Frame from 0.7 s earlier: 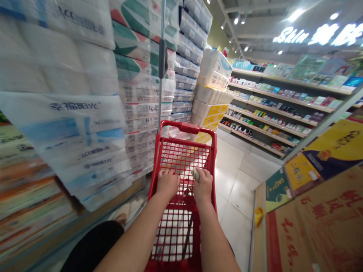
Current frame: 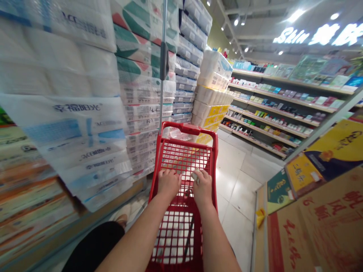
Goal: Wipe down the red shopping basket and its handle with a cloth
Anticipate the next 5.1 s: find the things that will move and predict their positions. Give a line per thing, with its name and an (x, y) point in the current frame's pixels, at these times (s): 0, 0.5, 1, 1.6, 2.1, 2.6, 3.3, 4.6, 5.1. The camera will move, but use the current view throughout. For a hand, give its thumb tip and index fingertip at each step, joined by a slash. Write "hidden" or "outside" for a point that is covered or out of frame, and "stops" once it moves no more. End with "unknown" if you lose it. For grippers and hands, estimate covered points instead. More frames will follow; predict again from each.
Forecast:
small white cloth: (195, 177) (190, 181) (191, 180) (191, 181) (190, 179) (189, 182) (193, 179) (193, 180) (198, 179)

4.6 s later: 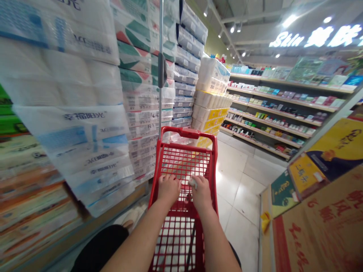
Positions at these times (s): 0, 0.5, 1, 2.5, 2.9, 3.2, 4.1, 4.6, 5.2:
small white cloth: (193, 183) (198, 182) (196, 181) (191, 180) (185, 193) (187, 183) (189, 186) (196, 183) (195, 184)
right hand: (194, 186)/(190, 178) (197, 184)/(194, 178) (197, 181)/(196, 175) (194, 184)/(190, 179) (188, 193)/(185, 189) (188, 188)/(189, 175) (193, 190)/(188, 180) (195, 188)/(191, 180) unknown

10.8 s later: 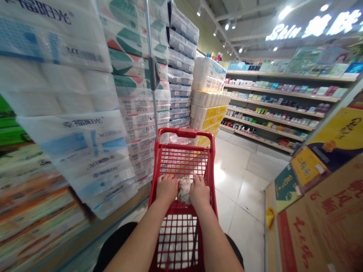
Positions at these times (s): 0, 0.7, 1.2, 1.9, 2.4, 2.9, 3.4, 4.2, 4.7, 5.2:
small white cloth: (184, 189) (168, 180) (181, 182) (168, 169) (168, 167) (173, 172) (174, 173) (174, 171) (179, 181) (175, 177)
left hand: (178, 179)/(178, 182) (167, 188)/(173, 177) (171, 188)/(180, 177) (168, 179)/(174, 167) (164, 172)/(171, 164) (167, 180)/(177, 174) (166, 182)/(180, 173) (170, 182)/(180, 171) (173, 185)/(184, 181) (170, 184)/(180, 179)
right hand: (194, 183)/(193, 175) (188, 187)/(187, 180) (190, 191)/(188, 181) (186, 191)/(185, 180) stops

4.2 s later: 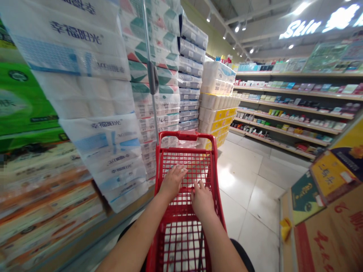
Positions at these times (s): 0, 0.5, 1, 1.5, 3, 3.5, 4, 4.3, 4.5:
small white cloth: (182, 170) (187, 180) (184, 176) (186, 181) (181, 179) (178, 177) (186, 186) (179, 177) (180, 177)
left hand: (178, 180)/(188, 171) (181, 184)/(192, 181) (179, 182)/(188, 178) (179, 184)/(188, 180) (179, 183)/(184, 179) (179, 182)/(182, 177) (183, 189)/(188, 186) (177, 181)/(182, 174) (179, 185)/(185, 174)

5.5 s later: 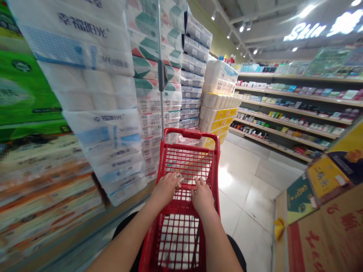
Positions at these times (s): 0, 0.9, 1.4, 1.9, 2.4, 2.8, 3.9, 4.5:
small white cloth: (179, 180) (185, 181) (183, 189) (187, 198) (177, 175) (180, 176) (185, 179) (179, 175)
left hand: (173, 186)/(183, 179) (182, 192)/(191, 183) (181, 200)/(189, 189) (177, 201)/(187, 197) (176, 184)/(183, 176) (179, 187)/(188, 177) (182, 185)/(186, 175) (174, 183)/(181, 171)

